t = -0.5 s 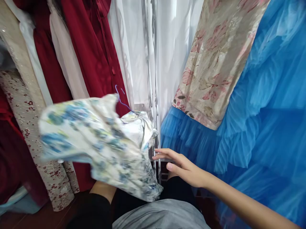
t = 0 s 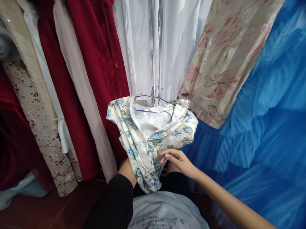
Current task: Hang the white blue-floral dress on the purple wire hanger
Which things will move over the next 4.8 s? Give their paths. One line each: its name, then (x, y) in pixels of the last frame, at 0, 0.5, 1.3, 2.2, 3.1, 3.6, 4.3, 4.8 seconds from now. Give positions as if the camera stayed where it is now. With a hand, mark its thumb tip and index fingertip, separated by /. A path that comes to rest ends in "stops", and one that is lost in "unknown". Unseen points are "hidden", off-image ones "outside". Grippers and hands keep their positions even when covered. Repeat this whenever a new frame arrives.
white blue-floral dress: hidden (146, 144) (148, 139) (151, 138) (149, 139) (159, 140) (166, 165) (165, 138)
right hand: (165, 155)/(159, 155) (156, 145)/(157, 151) (154, 148)/(154, 150) (153, 116)/(157, 120) (151, 121)/(154, 125) (165, 136)/(165, 140) (167, 154)/(163, 149) (177, 109)/(178, 109)

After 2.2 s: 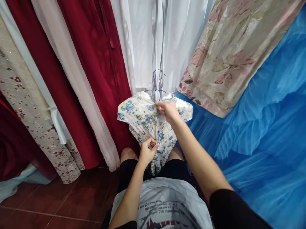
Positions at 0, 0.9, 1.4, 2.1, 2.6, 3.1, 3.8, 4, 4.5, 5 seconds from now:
white blue-floral dress: (154, 127) (152, 128) (162, 129) (169, 154) (167, 127) (159, 131) (155, 131) (157, 123) (114, 150) (159, 124)
purple wire hanger: (156, 93) (156, 93) (156, 93) (156, 93) (156, 93) (156, 93) (156, 93) (154, 83) (127, 105) (174, 85)
left hand: (159, 144)/(157, 144) (133, 86)/(134, 89) unknown
right hand: (156, 104)/(160, 108) (153, 109)/(156, 113) (168, 125)/(167, 129) (171, 143)/(167, 139) (181, 96)/(181, 97) (174, 99)/(173, 97) (180, 102)/(182, 106) (184, 78)/(177, 88) (156, 121)/(156, 92) (185, 104)/(189, 95)

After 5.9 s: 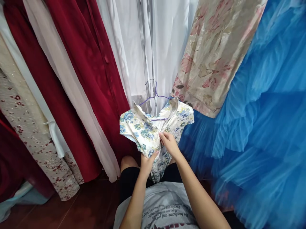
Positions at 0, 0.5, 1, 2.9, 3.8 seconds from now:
white blue-floral dress: (155, 132) (160, 134) (157, 130) (170, 161) (159, 133)
left hand: (158, 151)/(153, 143) (162, 147)/(162, 146) (167, 154)/(168, 154) (167, 145)/(169, 147) (127, 128)/(124, 129)
right hand: (159, 134)/(163, 142) (161, 145)/(162, 151) (160, 103)/(159, 106) (172, 144)/(172, 147) (176, 103)/(174, 101)

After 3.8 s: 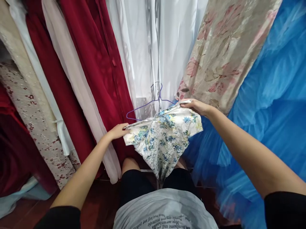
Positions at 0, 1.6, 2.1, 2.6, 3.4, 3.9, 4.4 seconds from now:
white blue-floral dress: (163, 137) hidden hidden (150, 138) (154, 138) stops
purple wire hanger: (158, 107) hidden hidden (152, 103) stops
right hand: (181, 107)/(179, 105) (170, 181)/(155, 173) (171, 178)/(164, 178) (155, 150)/(160, 157) (157, 157)/(157, 167) (155, 106)/(152, 106) (155, 107)/(153, 115)

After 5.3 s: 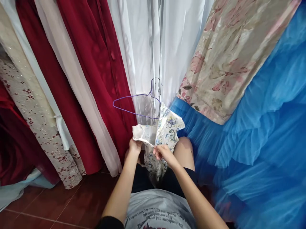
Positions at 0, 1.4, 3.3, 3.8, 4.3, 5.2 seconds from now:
white blue-floral dress: (159, 137) (178, 173) (158, 130) (127, 154) (162, 131) (158, 138)
purple wire hanger: (147, 105) (147, 105) (147, 104) (131, 129) (169, 101) (159, 108)
left hand: (135, 130)/(136, 129) (178, 168)/(173, 168) (140, 99)/(138, 103) (143, 91)/(150, 102) unknown
right hand: (153, 143)/(153, 151) (187, 158)/(188, 159) (182, 90)/(175, 96) (159, 115)/(159, 115) (188, 104)/(189, 107) unknown

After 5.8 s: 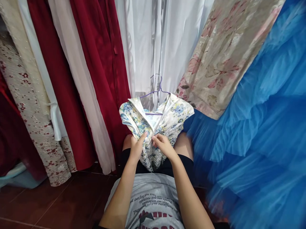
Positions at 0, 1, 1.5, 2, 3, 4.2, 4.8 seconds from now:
white blue-floral dress: (154, 127) (156, 128) (158, 126) (158, 130) (164, 130) (172, 150) (164, 137)
left hand: (147, 133)/(144, 126) (157, 146)/(159, 147) (152, 133)/(153, 131) (157, 99)/(157, 101) unknown
right hand: (152, 136)/(154, 142) (165, 125)/(166, 128) (166, 98)/(166, 100) (160, 105)/(162, 109) (162, 129)/(163, 132) (171, 135)/(168, 135) (177, 105)/(174, 105)

